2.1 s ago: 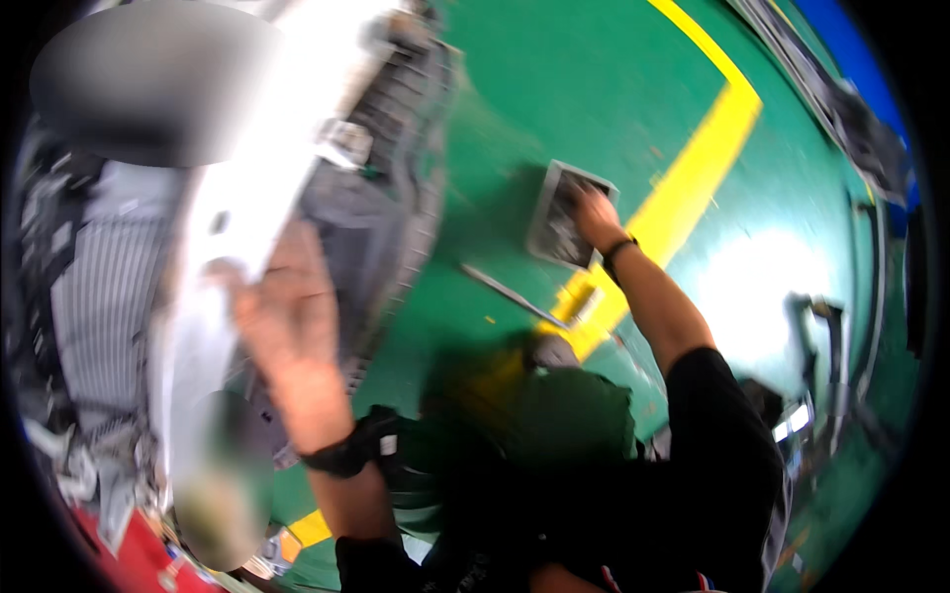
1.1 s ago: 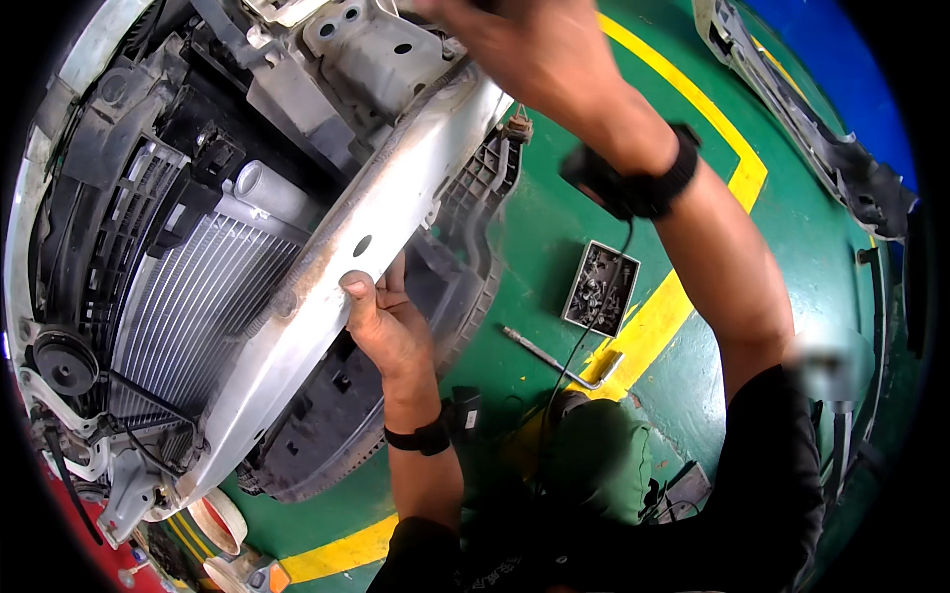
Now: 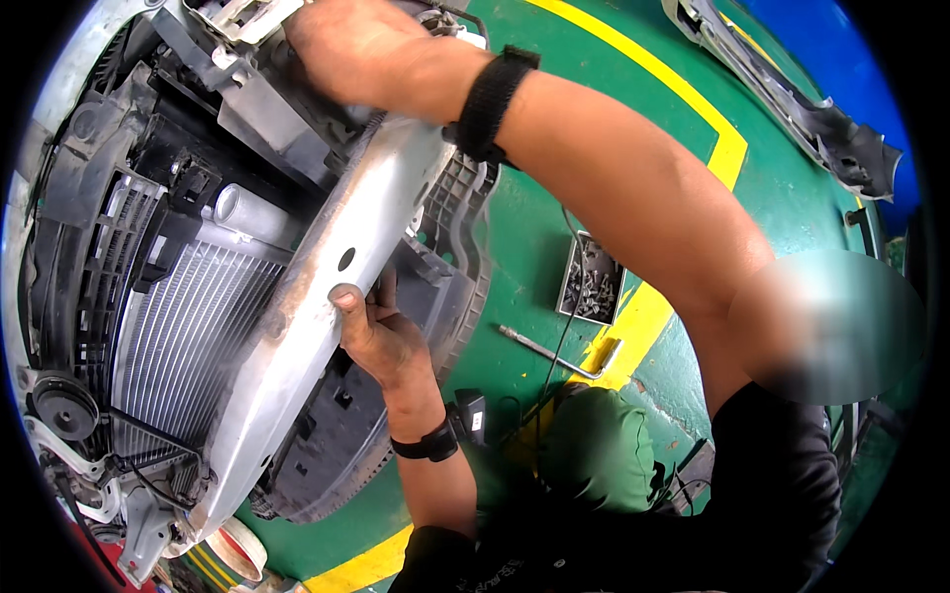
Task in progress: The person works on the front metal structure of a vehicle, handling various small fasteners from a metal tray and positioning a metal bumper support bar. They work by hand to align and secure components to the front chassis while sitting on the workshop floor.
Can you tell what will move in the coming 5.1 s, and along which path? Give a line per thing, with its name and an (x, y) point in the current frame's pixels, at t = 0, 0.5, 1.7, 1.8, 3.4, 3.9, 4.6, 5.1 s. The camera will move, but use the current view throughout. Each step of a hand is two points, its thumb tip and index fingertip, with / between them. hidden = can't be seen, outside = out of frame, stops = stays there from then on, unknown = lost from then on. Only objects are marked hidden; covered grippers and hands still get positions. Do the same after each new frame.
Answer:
silver metal bumper support bar: (318, 289) (315, 296) (311, 323) (313, 322) (294, 347) (286, 363) (306, 329) (317, 326)
left hand: (336, 296)/(335, 252) (337, 293)/(344, 250) (344, 278)/(353, 245) (344, 278)/(352, 245) (370, 256)/(352, 248) (386, 246)/(362, 239) (403, 238)/(399, 235) (356, 262)/(356, 241)
right hand: (321, 54)/(311, 47) (326, 68)/(329, 64) (341, 61)/(341, 58) (340, 61)/(343, 60) outside unknown

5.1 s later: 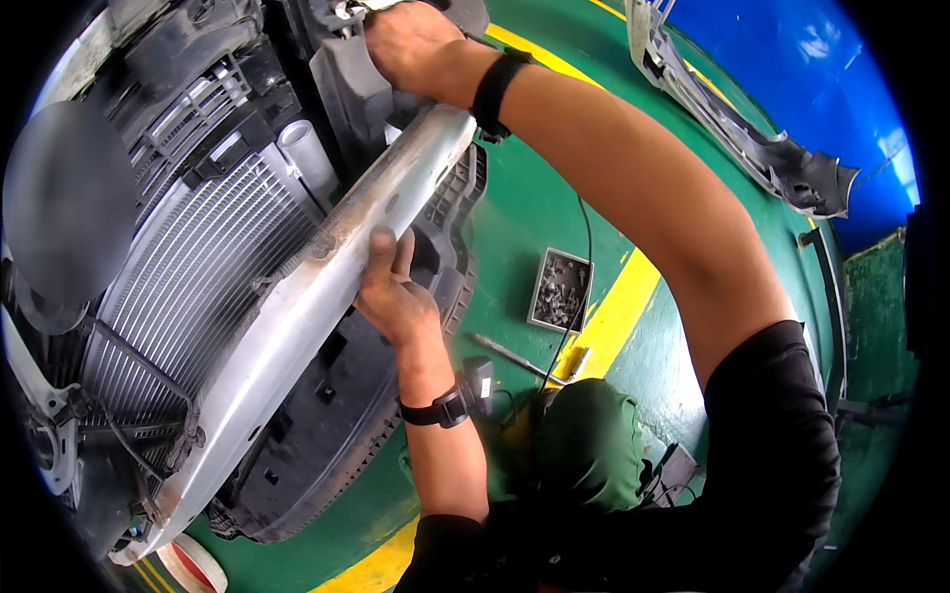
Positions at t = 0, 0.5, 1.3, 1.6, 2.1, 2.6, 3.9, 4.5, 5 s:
silver metal bumper support bar: (319, 296) (320, 298) (319, 298) (316, 299) (316, 305) (321, 300) (297, 342) stops
left hand: (371, 231)/(364, 222) (370, 232)/(362, 221) (379, 225)/(358, 216) (391, 225)/(359, 211) (393, 230)/(353, 220) (399, 229)/(355, 219) (405, 216)/(376, 215) (409, 216)/(389, 207) (413, 214)/(391, 204)
right hand: (377, 56)/(375, 57) (375, 49)/(377, 46) (388, 49)/(392, 51) (391, 44)/(389, 42) (399, 49)/(400, 45) (406, 49)/(401, 44) (457, 64)/(431, 23) (466, 39)/(432, 14) (451, 29)/(413, 10)

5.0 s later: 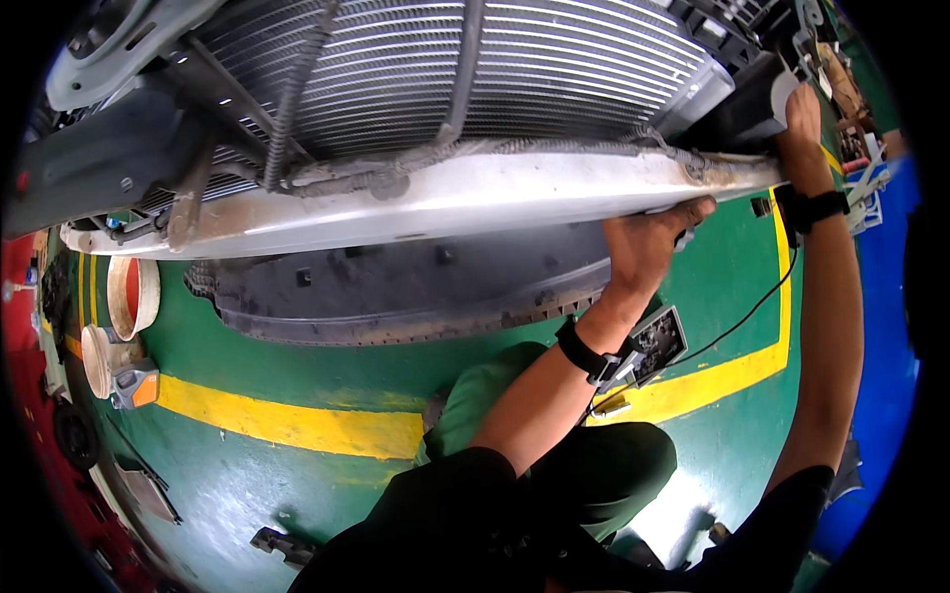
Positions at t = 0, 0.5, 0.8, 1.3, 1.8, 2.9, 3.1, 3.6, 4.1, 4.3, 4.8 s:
silver metal bumper support bar: (497, 194) (502, 182) (501, 177) (496, 174) (501, 175) (566, 175) (570, 174) (567, 173) (620, 166) (618, 155) (617, 116)
left hand: (712, 210)/(700, 185) (715, 206)/(702, 186) (721, 205)/(708, 186) (722, 208)/(702, 181) (727, 207)/(711, 186) (660, 180)/(634, 162) (663, 180)/(639, 165) (665, 181)/(637, 162) (678, 187)/(647, 162) (670, 179)/(638, 147) (611, 127)/(605, 123)
right hand: (786, 114)/(783, 79) (781, 105)/(785, 71) (784, 100)/(785, 67) (780, 91)/(779, 62) (786, 93)/(784, 68) (747, 82)/(743, 67) (748, 82)/(743, 69) (739, 68)/(736, 53) (811, 167)/(800, 176) (756, 297)/(745, 307) (651, 379)/(650, 380)

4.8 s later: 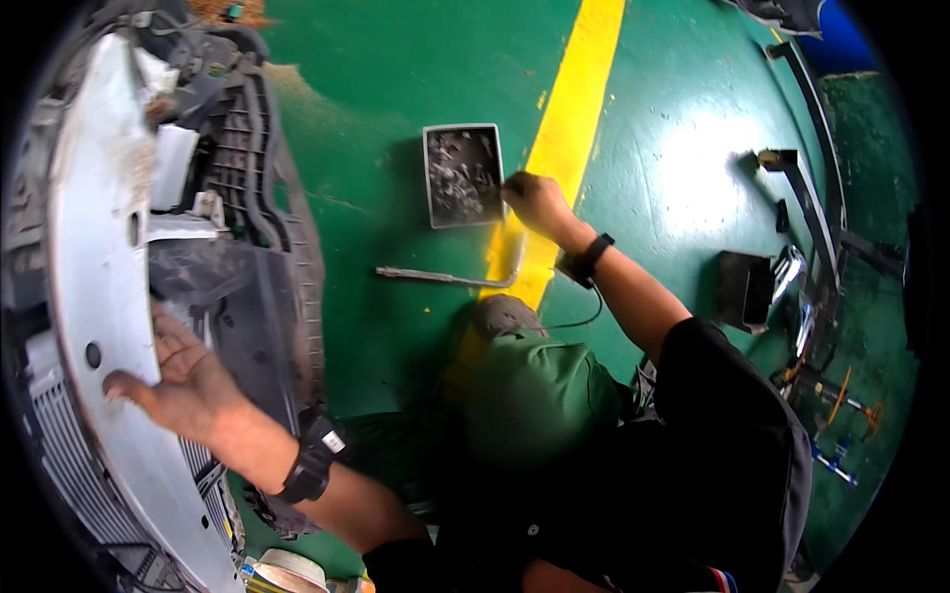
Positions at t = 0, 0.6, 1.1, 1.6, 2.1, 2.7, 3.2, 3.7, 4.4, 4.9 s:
silver metal bumper support bar: (107, 334) (90, 332) (119, 364) (138, 378) (141, 374) (140, 375) (140, 376) (140, 373) (137, 373) (142, 380)
left hand: (109, 384)/(122, 315) (104, 394)/(118, 310) (118, 388)/(129, 321) (125, 362)/(143, 298) (129, 351)/(148, 295) (123, 353)/(146, 292) (126, 353)/(146, 295) (130, 352)/(147, 296) (125, 352)/(152, 290) (129, 345)/(145, 296)
right hand: (504, 193)/(509, 190) (489, 150)/(487, 142) (454, 116)/(450, 100) unknown

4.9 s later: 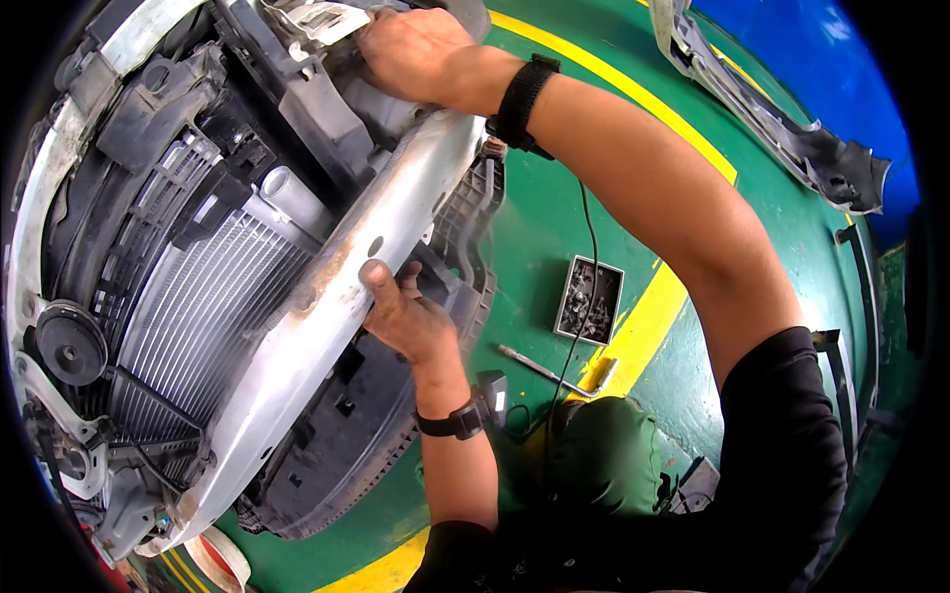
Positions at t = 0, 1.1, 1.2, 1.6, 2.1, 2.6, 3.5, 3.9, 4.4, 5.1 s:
right hand: (376, 50)/(375, 41) (384, 56)/(387, 56) (377, 60)/(382, 61) (372, 56)/(380, 56) (386, 52)/(394, 53) (376, 49)/(379, 39) (366, 60)/(376, 58) (376, 49)/(388, 52) (378, 56)/(387, 57) (391, 50)/(402, 51)

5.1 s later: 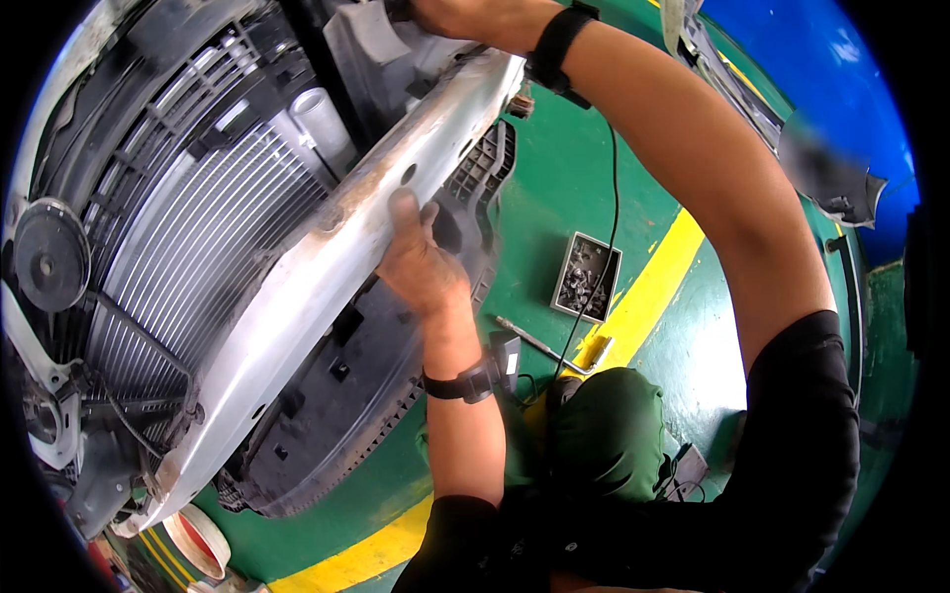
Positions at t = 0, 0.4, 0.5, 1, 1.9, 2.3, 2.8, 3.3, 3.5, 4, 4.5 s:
silver metal bumper support bar: (341, 249) (335, 259) (343, 254) (339, 256) (335, 259) (332, 264) (328, 266) (328, 262) stops
left hand: (392, 197)/(382, 187) (407, 191)/(385, 188) (413, 189)/(389, 183) (410, 191)/(385, 185) (407, 194)/(389, 187) (396, 199)/(384, 190) (390, 202)/(384, 193) (386, 204)/(381, 193) (401, 199)/(390, 189) (395, 200)/(387, 191) (384, 204)/(387, 187)
right hand: (422, 7)/(432, 10) (422, 20)/(433, 22) (429, 13)/(440, 17) (425, 19)/(435, 20) (420, 8)/(420, 8) (421, 8)/(426, 11) (417, 10)/(423, 14) (411, 10)/(414, 11) (415, 8)/(415, 6) (405, 11)/(405, 7) (412, 15)/(429, 16)

